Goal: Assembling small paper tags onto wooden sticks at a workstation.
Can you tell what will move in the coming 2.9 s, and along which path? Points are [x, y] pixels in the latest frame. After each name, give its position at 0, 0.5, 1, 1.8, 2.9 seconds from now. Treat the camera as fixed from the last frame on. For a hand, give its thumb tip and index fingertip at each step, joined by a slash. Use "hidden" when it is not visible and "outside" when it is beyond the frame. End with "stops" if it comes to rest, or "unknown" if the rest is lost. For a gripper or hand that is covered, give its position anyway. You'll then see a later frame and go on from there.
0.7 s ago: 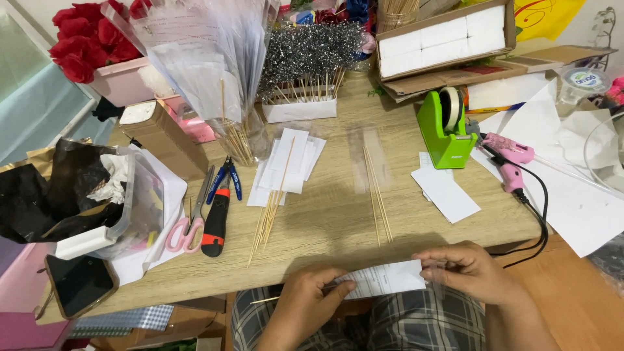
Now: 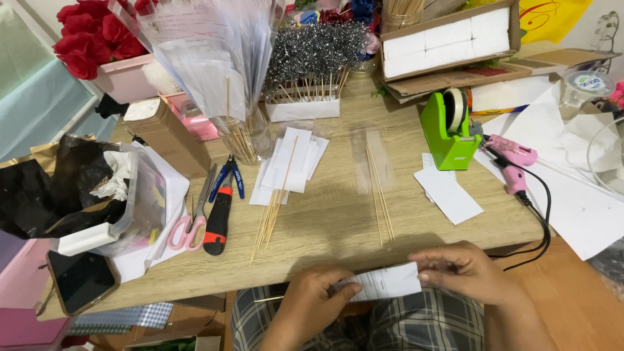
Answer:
printed paper tag in clear sleeve on wooden stick: [375, 285] [392, 259] [290, 170] stops
wooden stick with empty clear sleeve: hidden hidden hidden [384, 174] [377, 216]
left hand: [359, 288]/[358, 283] [339, 286]/[343, 276] [259, 225]/[260, 217] [332, 232]/[330, 221] [353, 251]/[357, 235]
right hand: [423, 282]/[411, 260] [446, 251]/[445, 236] [377, 227]/[397, 221] [407, 210]/[413, 214] [439, 221]/[455, 203]

